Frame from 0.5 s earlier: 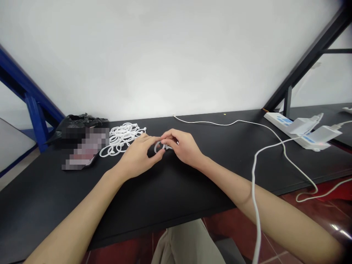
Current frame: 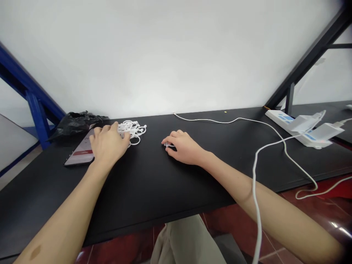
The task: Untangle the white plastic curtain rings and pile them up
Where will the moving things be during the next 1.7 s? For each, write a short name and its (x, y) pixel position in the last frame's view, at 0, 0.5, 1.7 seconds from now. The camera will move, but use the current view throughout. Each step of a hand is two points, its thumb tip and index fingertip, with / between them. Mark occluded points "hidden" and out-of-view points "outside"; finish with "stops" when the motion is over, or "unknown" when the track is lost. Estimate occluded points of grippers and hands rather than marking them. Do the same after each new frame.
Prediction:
left hand: (128, 131)/(124, 123) (165, 147)/(167, 132) (166, 150)/(164, 140)
right hand: (167, 149)/(163, 146) (164, 138)/(162, 138) (165, 137)/(163, 142)

